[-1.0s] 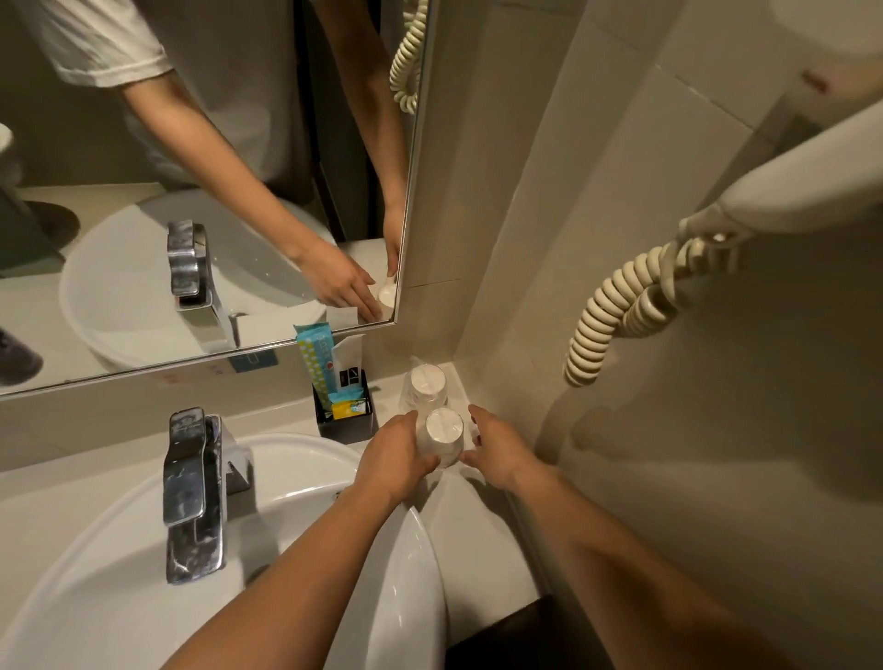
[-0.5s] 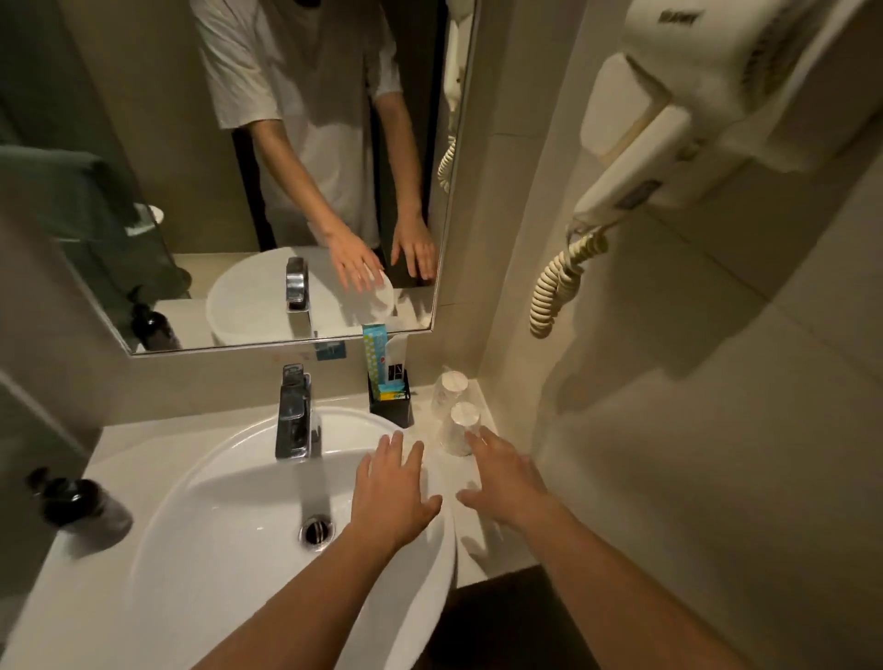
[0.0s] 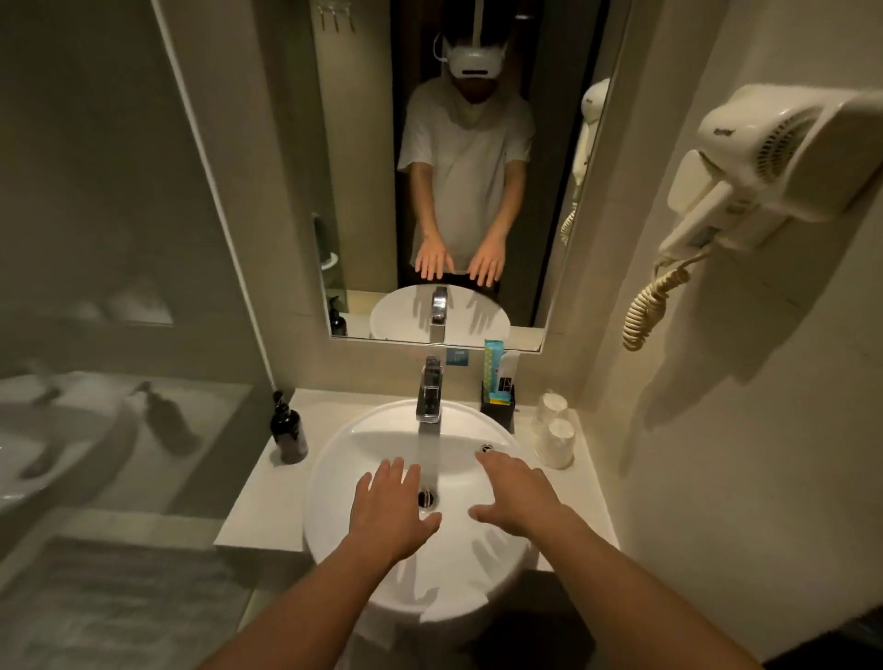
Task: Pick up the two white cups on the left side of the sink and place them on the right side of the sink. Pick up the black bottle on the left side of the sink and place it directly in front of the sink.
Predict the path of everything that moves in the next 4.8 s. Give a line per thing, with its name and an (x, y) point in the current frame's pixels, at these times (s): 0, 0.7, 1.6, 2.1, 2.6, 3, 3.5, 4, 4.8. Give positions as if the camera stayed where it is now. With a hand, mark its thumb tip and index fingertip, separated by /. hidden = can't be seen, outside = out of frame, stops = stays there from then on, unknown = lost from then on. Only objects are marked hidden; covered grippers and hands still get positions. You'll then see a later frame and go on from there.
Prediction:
black pump bottle: (287, 431) (287, 431) (286, 430) (289, 427) (326, 402) (371, 385) (389, 382) stops
left hand: (441, 507)/(417, 459) (310, 492)/(280, 460) (282, 443)/(271, 427) (287, 439)/(283, 422) (323, 412)/(320, 395) (366, 394)/(365, 380) (383, 392)/(383, 378) stops
right hand: (465, 509)/(475, 448) (340, 483)/(344, 428) (289, 431)/(301, 410) (286, 429)/(296, 412) (324, 405)/(332, 389) (369, 387)/(374, 376) (385, 384)/(393, 374) (390, 387)/(398, 380) (392, 384)/(402, 376)

